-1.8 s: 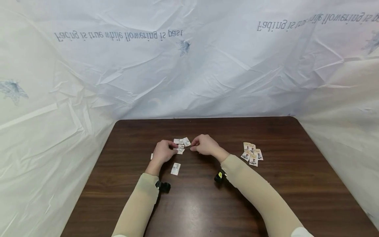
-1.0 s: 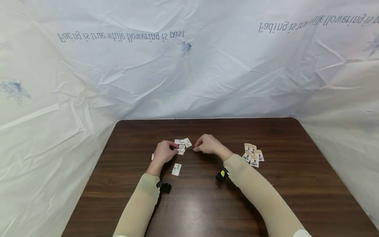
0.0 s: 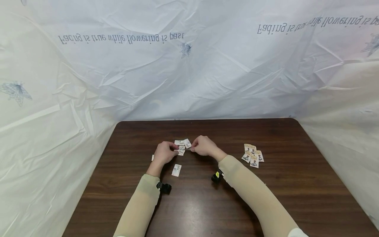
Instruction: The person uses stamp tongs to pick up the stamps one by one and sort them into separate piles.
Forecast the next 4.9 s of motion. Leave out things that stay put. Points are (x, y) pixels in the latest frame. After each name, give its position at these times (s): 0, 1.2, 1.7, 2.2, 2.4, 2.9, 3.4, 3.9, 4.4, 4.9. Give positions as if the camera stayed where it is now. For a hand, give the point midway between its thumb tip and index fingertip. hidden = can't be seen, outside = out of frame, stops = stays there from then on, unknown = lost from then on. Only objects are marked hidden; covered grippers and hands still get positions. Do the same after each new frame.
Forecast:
metal stamp tongs: (189, 148) (206, 161) (207, 160) (205, 157) (205, 158) (205, 157) (205, 158) (208, 158) (217, 148) (217, 146)
white postage stamp: (182, 148) (199, 158) (199, 158) (198, 159) (198, 159) (197, 159) (198, 159) (199, 158) (209, 145) (210, 143)
left hand: (179, 151) (199, 158) (198, 158) (197, 160) (197, 160) (197, 159) (198, 159) (198, 157) (190, 155) (182, 160)
right hand: (191, 151) (210, 164) (210, 163) (210, 159) (210, 159) (210, 160) (211, 161) (213, 160) (221, 150) (222, 148)

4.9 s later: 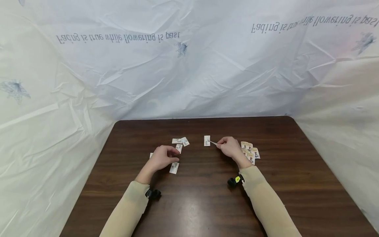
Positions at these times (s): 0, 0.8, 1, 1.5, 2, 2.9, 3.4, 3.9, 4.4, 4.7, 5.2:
metal stamp tongs: (214, 144) (216, 144) (216, 144) (216, 144) (216, 143) (189, 164) (186, 164) (185, 166) (184, 165) (183, 166) (182, 169)
left hand: (179, 158) (177, 167) stops
right hand: (219, 146) (220, 146) (219, 146) (219, 146) (221, 146) (194, 166) (190, 168) (187, 170) (188, 169) (186, 170) (185, 174)

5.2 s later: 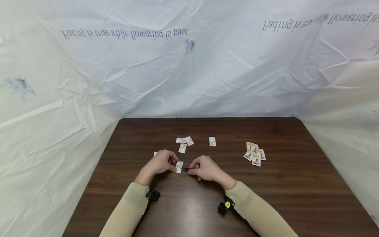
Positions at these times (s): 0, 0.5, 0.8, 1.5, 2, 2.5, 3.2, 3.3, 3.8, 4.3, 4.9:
metal stamp tongs: (187, 169) (187, 170) (197, 166) (202, 169) (202, 170) (205, 170) (206, 172) (206, 171) (208, 168) (202, 165) (203, 170)
white postage stamp: (179, 167) (179, 166) (187, 166) (197, 176) (197, 176) (197, 173) (197, 170) stops
left hand: (178, 168) (178, 166) (181, 158) (196, 176) (195, 176) (195, 175) (195, 175) (195, 174) (197, 171) (195, 175) (195, 175)
right hand: (189, 174) (190, 173) (201, 169) (208, 168) (208, 169) (211, 173) (210, 176) (210, 175) (213, 170) (208, 164) (208, 173)

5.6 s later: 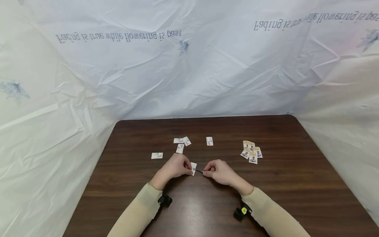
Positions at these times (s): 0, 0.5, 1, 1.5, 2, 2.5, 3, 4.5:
metal stamp tongs: (200, 171) (200, 171) (201, 170) (204, 165) (216, 152) (223, 145) (225, 144) (221, 142)
white postage stamp: (193, 169) (193, 168) (193, 168) (196, 163) (208, 149) (214, 142) stops
left hand: (193, 174) (192, 173) (192, 174) (192, 173) (183, 154) (181, 149) stops
right hand: (205, 175) (205, 175) (205, 174) (210, 169) (221, 155) (229, 146) (230, 146) (225, 144)

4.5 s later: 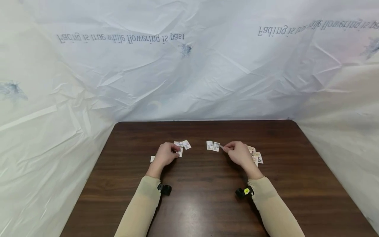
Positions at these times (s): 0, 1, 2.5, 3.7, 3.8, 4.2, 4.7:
metal stamp tongs: (221, 146) (190, 151) (190, 155) (200, 168) (201, 168) (203, 169) (205, 172)
white postage stamp: (180, 152) (180, 153) (181, 154) (194, 173) (194, 173) (196, 171) (196, 170)
left hand: (180, 153) (179, 154) (179, 149) (193, 173) stops
right hand: (225, 149) (194, 154) (194, 158) (205, 168) (205, 168) (208, 172) (208, 176)

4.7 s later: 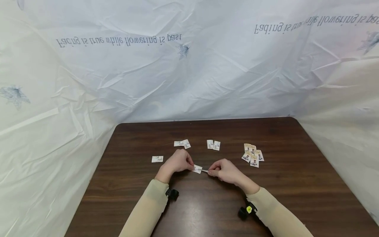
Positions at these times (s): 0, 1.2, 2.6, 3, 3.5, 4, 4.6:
right hand: (209, 175) (210, 176) (212, 166) (212, 169) (211, 175) stops

